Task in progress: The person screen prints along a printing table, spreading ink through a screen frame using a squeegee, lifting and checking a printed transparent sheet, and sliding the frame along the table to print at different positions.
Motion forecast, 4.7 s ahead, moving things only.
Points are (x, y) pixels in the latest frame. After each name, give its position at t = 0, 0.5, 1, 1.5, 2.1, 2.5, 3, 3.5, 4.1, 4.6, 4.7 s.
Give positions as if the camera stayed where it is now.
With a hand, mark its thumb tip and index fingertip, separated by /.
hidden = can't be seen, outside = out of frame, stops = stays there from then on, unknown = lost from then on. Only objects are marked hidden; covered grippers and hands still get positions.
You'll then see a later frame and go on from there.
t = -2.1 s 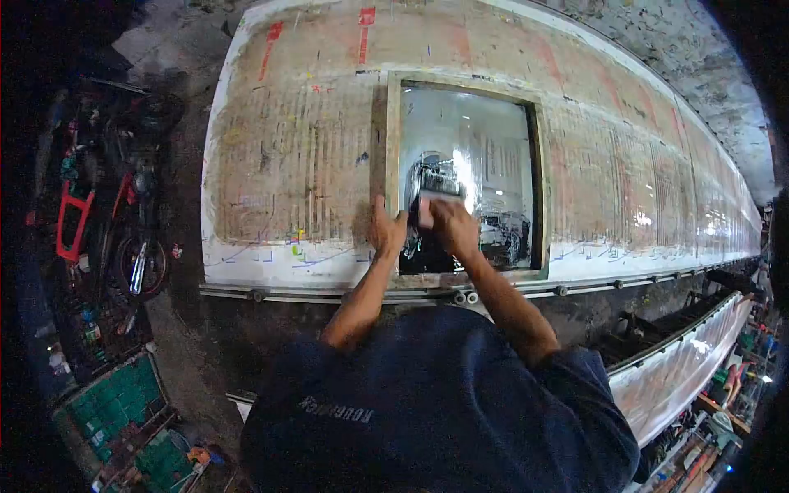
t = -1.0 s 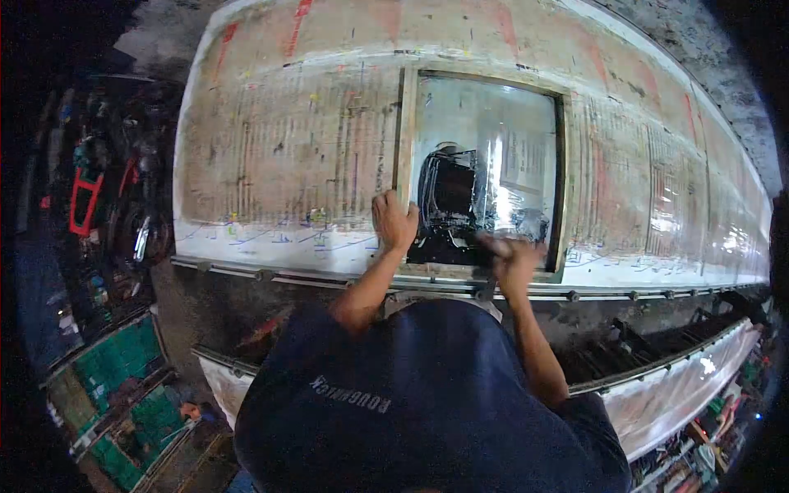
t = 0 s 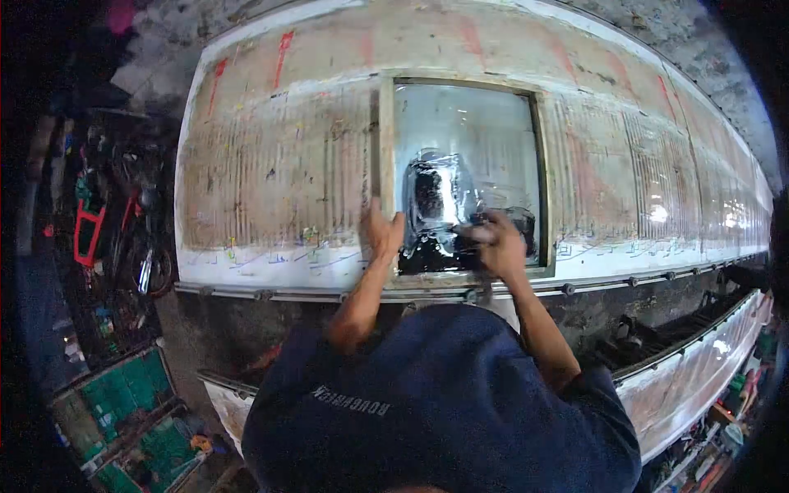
wooden screen printing frame: (467, 176) (568, 179) (563, 178) (561, 178) (583, 178) (629, 188) (631, 187) (630, 188) (657, 185) (673, 195) (670, 195)
small squeegee: (476, 233) (617, 226) (559, 226) (535, 232) (622, 236) (655, 235) (628, 210) (616, 219) (676, 230) (690, 240) (685, 241)
left hand: (403, 212)/(386, 202) (513, 206)/(496, 194) (508, 214)/(494, 205) (507, 212)/(494, 203) (533, 205)/(519, 194) (591, 212)/(578, 202) (592, 215)/(582, 207) (592, 215)/(583, 205) (628, 208)/(617, 195) (647, 219)/(644, 214) (646, 220)/(642, 215)
right hand: (487, 242)/(483, 222) (625, 225)/(618, 227) (569, 236)/(565, 220) (547, 234)/(542, 225) (628, 235)/(629, 225) (665, 230)/(657, 235) (633, 212)/(630, 204) (622, 221)/(616, 217) (684, 225)/(677, 231) (696, 236)/(689, 239) (690, 236)/(686, 237)

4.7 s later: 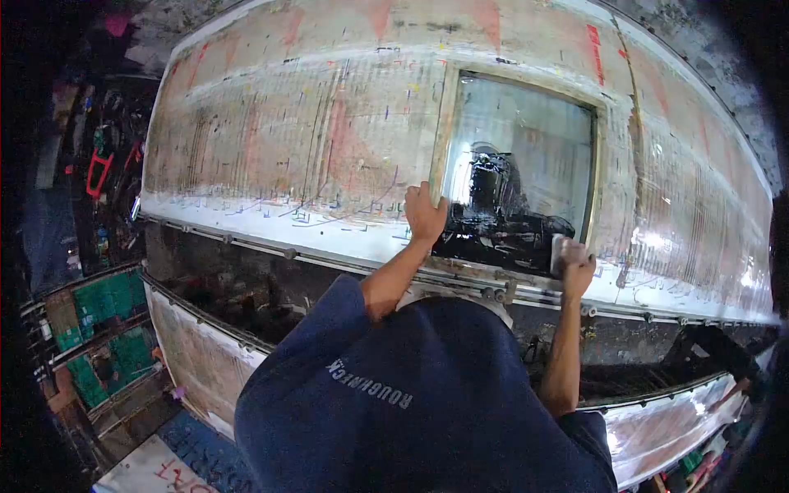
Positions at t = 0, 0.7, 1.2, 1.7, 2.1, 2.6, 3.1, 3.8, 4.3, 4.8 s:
wooden screen printing frame: (519, 171) (515, 170) (539, 177) (619, 207) (611, 202) (611, 200) (624, 205) (669, 225) (673, 220) (675, 227)
small squeegee: (562, 254) (480, 205) (583, 251) (645, 276) (598, 250) (584, 238) (647, 260) (678, 281) (647, 224) (655, 240)
left hand: (442, 200)/(428, 191) (443, 198)/(426, 183) (460, 197)/(445, 187) (557, 221)/(546, 210) (552, 221)/(540, 212) (552, 220)/(539, 208) (568, 221)/(557, 209) (631, 242)/(626, 235) stops
right hand: (573, 249)/(568, 249) (485, 215)/(482, 205) (592, 247)/(589, 243) (653, 275)/(646, 275) (608, 259)/(605, 249) (589, 241)/(590, 234) (651, 260)/(648, 253) (687, 278)/(680, 278) (649, 231)/(646, 225) (658, 247)/(658, 237)

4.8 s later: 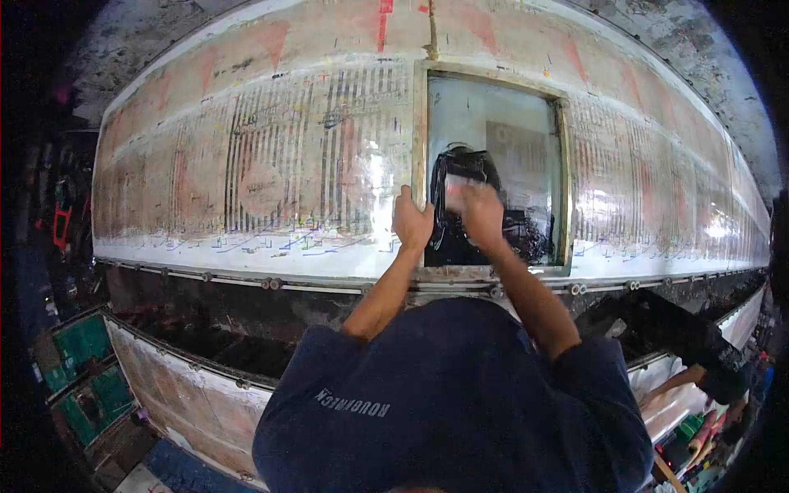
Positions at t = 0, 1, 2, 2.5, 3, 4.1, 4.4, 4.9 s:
wooden screen printing frame: (494, 169) (587, 186) (587, 186) (639, 190) (638, 197) (648, 199) (667, 197) (673, 208)
small squeegee: (459, 192) (618, 244) (569, 230) (660, 226) (647, 241) (672, 241) (680, 230) (685, 247)
left hand: (428, 205)/(410, 192) (533, 212)/(522, 204) (537, 210)/(519, 197) (608, 207)/(601, 200) (605, 218)/(598, 209) (616, 218)/(610, 207) (652, 214)/(645, 204) (650, 226)/(645, 217)
right hand: (467, 201)/(462, 188) (624, 241)/(622, 234) (573, 229)/(571, 221) (663, 230)/(660, 226) (652, 244)/(651, 236) (674, 239)/(672, 234) (686, 228)/(681, 230) (685, 249)/(685, 245)

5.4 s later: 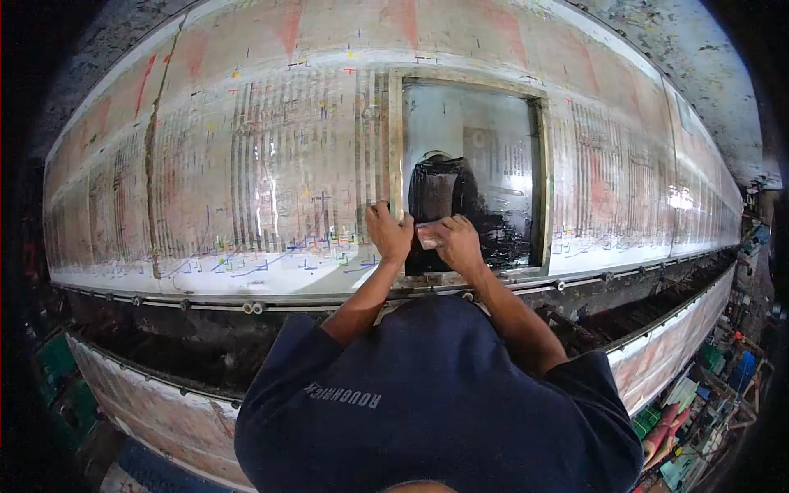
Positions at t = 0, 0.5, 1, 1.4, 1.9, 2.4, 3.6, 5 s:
wooden screen printing frame: (471, 176) (476, 181) (566, 183) (562, 188) (563, 182) (567, 187) (617, 190) (646, 200)
small squeegee: (430, 234) (465, 243) (604, 226) (590, 244) (536, 227) (562, 243) (608, 197) (654, 233)
left hand: (406, 215)/(388, 205) (408, 214)/(389, 201) (514, 205)/(500, 193) (510, 212)/(499, 202) (511, 212)/(499, 200) (518, 212)/(501, 195) (584, 214)/(576, 206) (629, 217)/(624, 211)
right hand: (440, 235)/(432, 226) (475, 247)/(470, 233) (611, 225)/(603, 227) (596, 243)/(596, 237) (542, 233)/(536, 225) (567, 246)/(568, 233) (614, 198)/(610, 190) (659, 235)/(655, 232)

